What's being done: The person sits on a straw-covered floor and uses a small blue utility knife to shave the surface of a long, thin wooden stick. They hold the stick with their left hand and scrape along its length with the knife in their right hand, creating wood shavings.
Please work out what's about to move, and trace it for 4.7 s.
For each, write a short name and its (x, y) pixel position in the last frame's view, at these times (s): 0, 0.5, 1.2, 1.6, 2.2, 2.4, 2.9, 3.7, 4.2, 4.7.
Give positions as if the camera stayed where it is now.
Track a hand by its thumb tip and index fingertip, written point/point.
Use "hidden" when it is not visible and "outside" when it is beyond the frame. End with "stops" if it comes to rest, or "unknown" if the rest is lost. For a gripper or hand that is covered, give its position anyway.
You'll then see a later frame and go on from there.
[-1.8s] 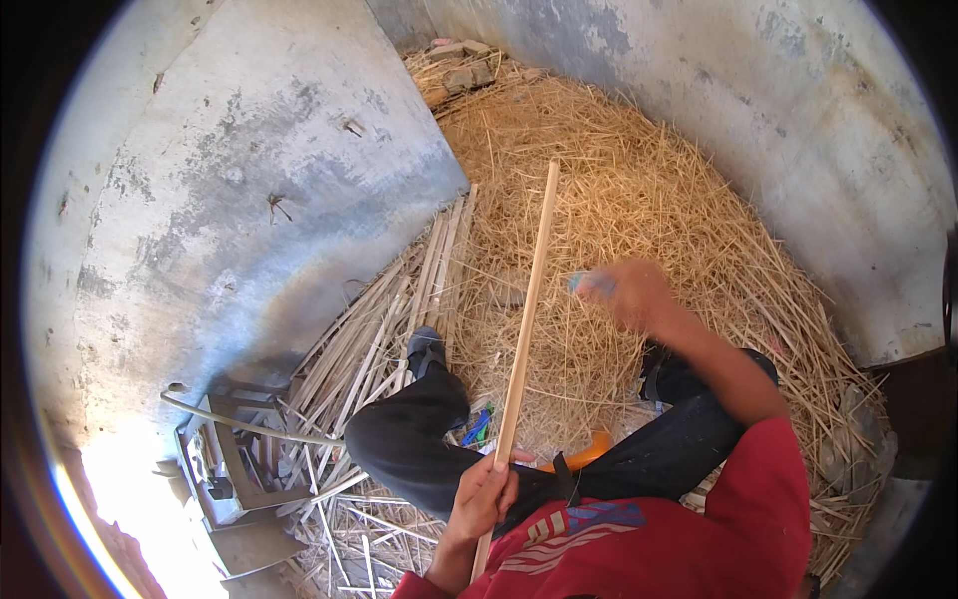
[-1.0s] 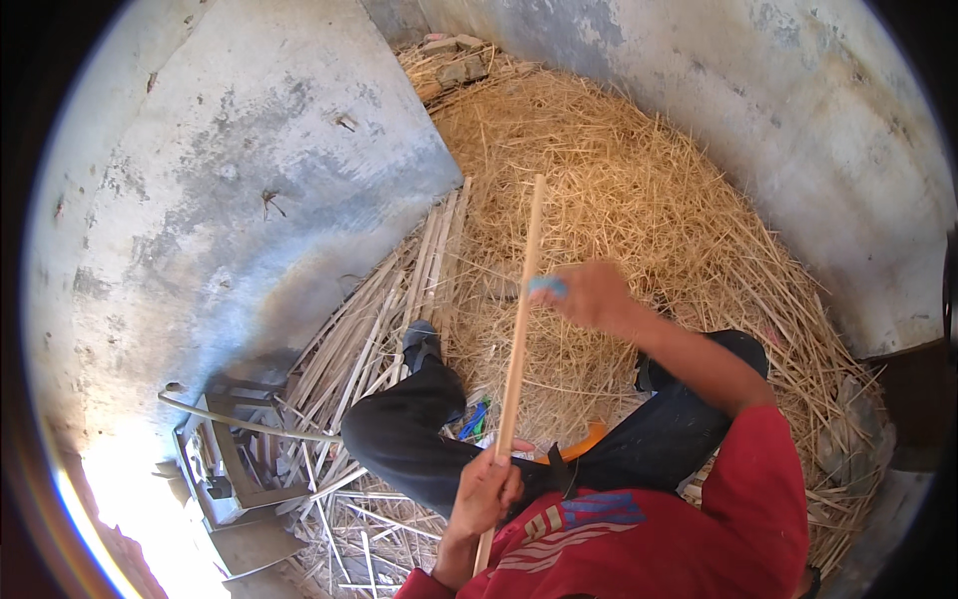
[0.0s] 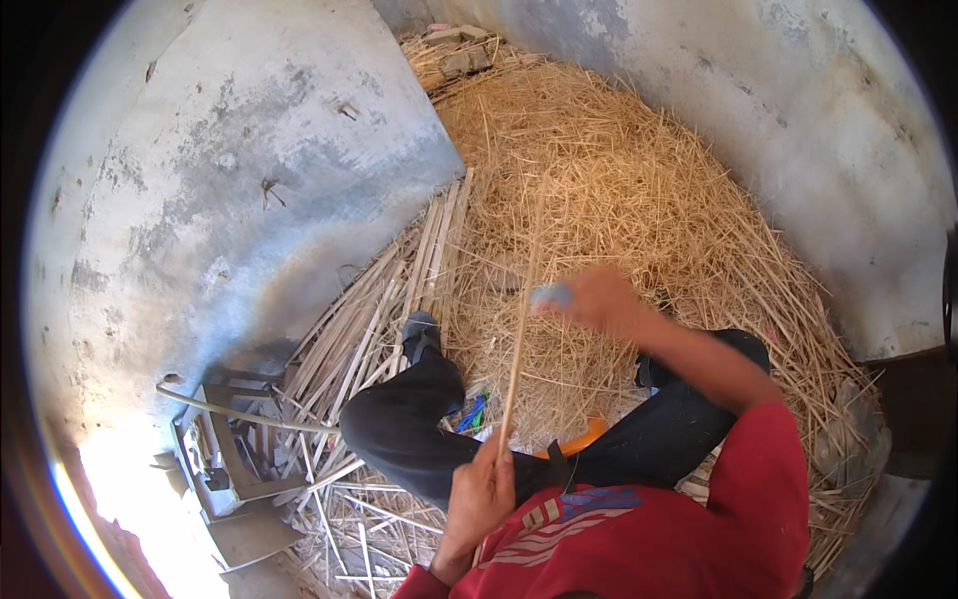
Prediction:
long thin wooden stick: (516, 362) (515, 366) (530, 372) (529, 364) (496, 353) (496, 357) (521, 360) (522, 363) (547, 381) (528, 360)
small blue utility knife: (555, 295) (552, 307) (564, 301) (579, 273) (577, 291) (555, 341) (560, 287) (565, 258) (676, 153) (570, 262)
left hand: (506, 456)/(507, 430) (504, 463)/(498, 436) (512, 474)/(511, 445) (515, 460)/(522, 433) (499, 449)/(490, 417) (498, 441)/(487, 408) (518, 450)/(506, 415) (510, 462)/(499, 426) (516, 487)/(511, 452) (504, 461)/(517, 426)
right hand: (526, 348)/(555, 320) (536, 317)/(573, 307) (556, 289)/(586, 284) (565, 279)/(588, 281) (550, 322)/(596, 304) (537, 368)/(580, 332) (543, 312)/(587, 297) (539, 298)/(575, 279) (641, 147)/(666, 185) (541, 317)/(579, 297)

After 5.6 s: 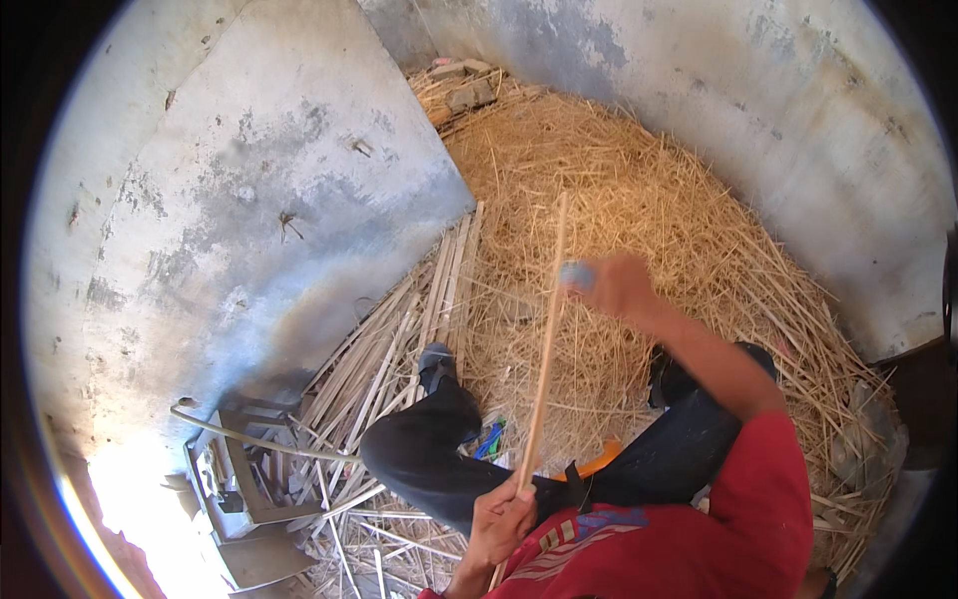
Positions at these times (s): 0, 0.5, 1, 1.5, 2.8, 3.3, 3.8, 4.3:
long thin wooden stick: (543, 383) (529, 380) (533, 381) (528, 389) (519, 383) (542, 390) (551, 382) (534, 379)
small blue utility knife: (579, 274) (580, 322) (564, 333) (554, 357) (545, 331) (669, 192) (591, 276) (574, 310)
left hand: (530, 491)/(534, 460) (514, 483)/(524, 455) (522, 484)/(534, 457) (520, 482)/(536, 459) (518, 486)/(509, 452) (520, 506)/(531, 481) (535, 451)/(553, 435) (521, 428)/(544, 424)
right hand: (561, 286)/(591, 278) (571, 335)/(595, 316) (551, 337)/(587, 328) (546, 360)/(578, 341) (530, 360)/(565, 325) (637, 181)/(659, 217) (563, 274)/(571, 298) (549, 358)/(585, 327)

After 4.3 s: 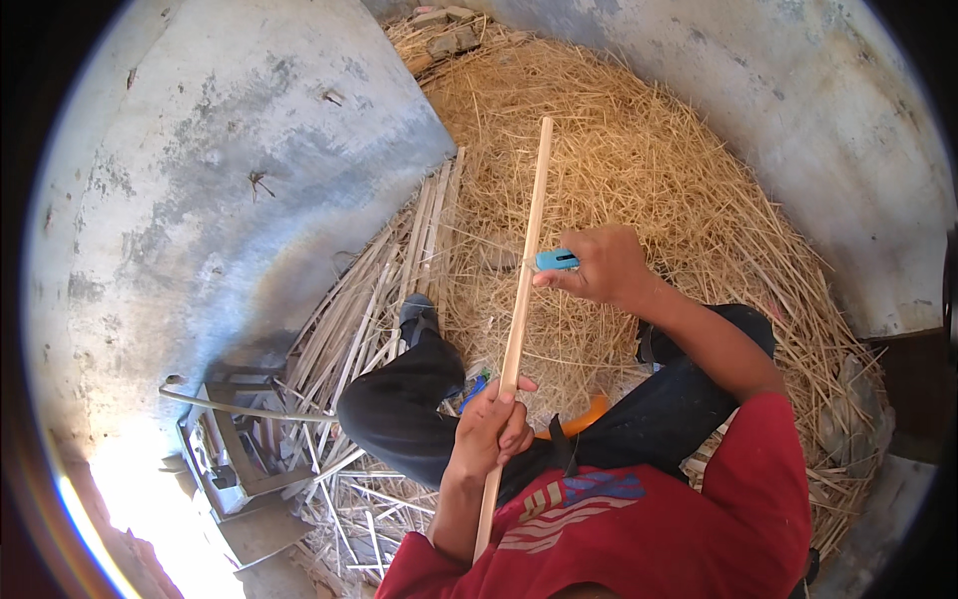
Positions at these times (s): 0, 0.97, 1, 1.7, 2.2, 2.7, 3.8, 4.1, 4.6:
long thin wooden stick: (516, 335) (511, 352) (514, 346) (511, 352) (510, 348) (546, 353) (520, 345) (515, 352) (532, 365)
small blue utility knife: (561, 261) (539, 336) (542, 306) (549, 271) (541, 299) (623, 150) (560, 273) (558, 257) (594, 199)
left hand: (503, 389)/(528, 385) (500, 396)/(498, 417) (500, 395)/(497, 416) (498, 401)/(497, 420) (496, 403)/(502, 425) (520, 417)/(528, 443) (504, 397)/(519, 422) (505, 405)/(516, 429) (513, 425)/(524, 449)
right hand: (533, 313)/(573, 279) (532, 286)/(574, 270) (531, 291)/(572, 275) (526, 318)/(566, 293) (530, 306)/(566, 279) (617, 147)/(632, 156) (534, 309)/(578, 279) (538, 283)/(579, 261) (569, 225)/(609, 223)

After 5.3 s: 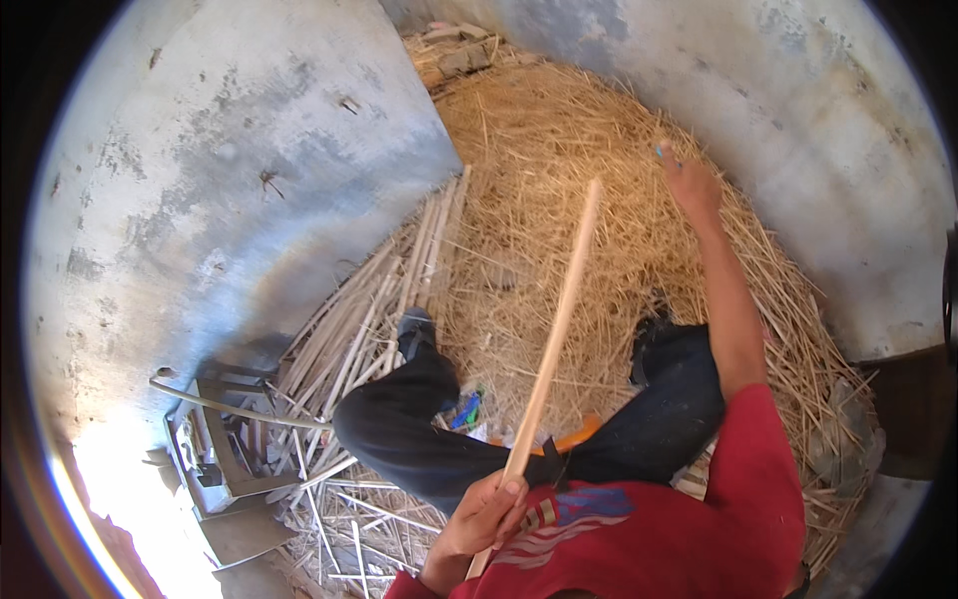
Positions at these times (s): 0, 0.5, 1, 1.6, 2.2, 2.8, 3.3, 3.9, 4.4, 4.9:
long thin wooden stick: (546, 373) (526, 331) (524, 344) (535, 370) (506, 358) (510, 360) (560, 368) (500, 354) (512, 348) (512, 356)
small blue utility knife: (663, 154) (554, 330) (559, 317) (593, 212) (539, 347) (556, 258) (649, 164) (573, 300) (541, 337) (555, 291)
left hand: (508, 470)/(518, 490) (497, 414)/(502, 444) (498, 416)/(504, 443) (509, 437)/(512, 462) (484, 428)/(496, 456) (489, 423)/(500, 451) (514, 457)/(524, 478) (488, 426)/(500, 451) (489, 422)/(493, 451) (495, 430)/(500, 458)
right hand: (649, 148)/(674, 190) (535, 367)/(578, 322) (540, 338)/(580, 303) (571, 229)/(610, 230) (525, 352)/(556, 319) (528, 295)/(570, 279) (618, 161)/(639, 193) (545, 337)/(588, 313) (526, 346)/(569, 319) (537, 312)/(576, 292)

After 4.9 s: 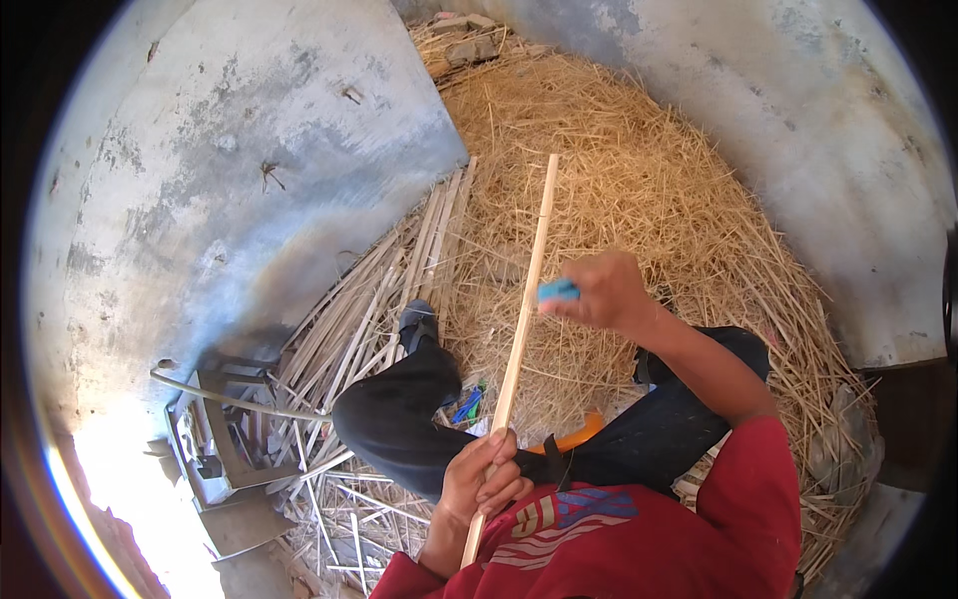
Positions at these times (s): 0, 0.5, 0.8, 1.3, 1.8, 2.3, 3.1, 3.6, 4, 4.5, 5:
long thin wooden stick: (515, 358) (533, 372) (522, 372) (498, 362) (509, 363) (507, 367) (520, 367) (507, 366) (513, 370) (537, 377) (510, 364)
small blue utility knife: (561, 291) (599, 227) (567, 296) (554, 342) (542, 333) (551, 294) (568, 255) (539, 328) (547, 310) (586, 248) (583, 268)
left hand: (495, 433)/(499, 463) (502, 439)/(509, 469) (498, 442)/(504, 472) (483, 436)/(496, 459) (496, 425)/(504, 450) (489, 423)/(503, 451) (503, 435)/(526, 429) (504, 445)/(501, 414) (507, 451)/(507, 419) (522, 465)/(528, 437) (495, 450)/(512, 425)
right hand: (542, 313)/(582, 291) (566, 257)/(606, 260) (549, 295)/(590, 284) (541, 343)/(580, 320) (522, 366)/(566, 325) (534, 312)/(566, 292) (537, 293)/(586, 286) (527, 332)/(569, 311) (528, 335)/(569, 309) (564, 274)/(598, 256) (564, 284)/(590, 276)

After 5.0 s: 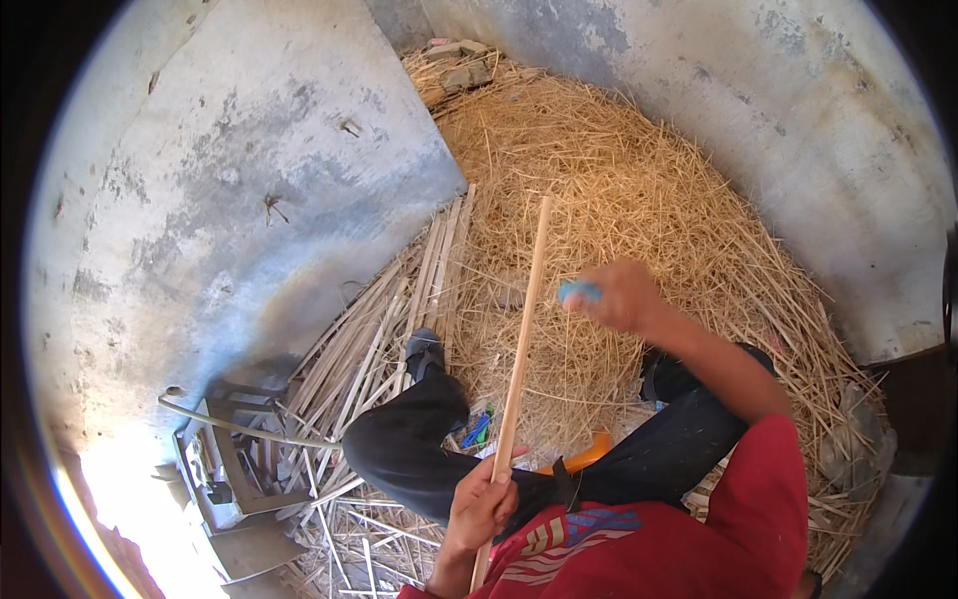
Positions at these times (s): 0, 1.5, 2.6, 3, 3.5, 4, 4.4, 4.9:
long thin wooden stick: (515, 389) (537, 390) (527, 398) (593, 398) (527, 388) (527, 389) (541, 404) (504, 379)
small blue utility knife: (582, 292) (580, 275) (563, 319) (652, 189) (563, 302) (557, 332) (590, 240) (567, 327)
left hand: (503, 472)/(519, 448) (519, 455)/(532, 433) (524, 469)/(511, 434) (545, 495)/(539, 460) (510, 455)/(525, 428) (530, 463)/(524, 432) (536, 477)/(528, 445) (490, 454)/(514, 430)
right hand: (564, 309)/(590, 299) (549, 311)/(590, 305) (544, 340)/(580, 321) (631, 188)/(656, 224) (538, 340)/(581, 326) (542, 341)/(584, 329) (561, 263)/(597, 270) (554, 339)/(588, 320)

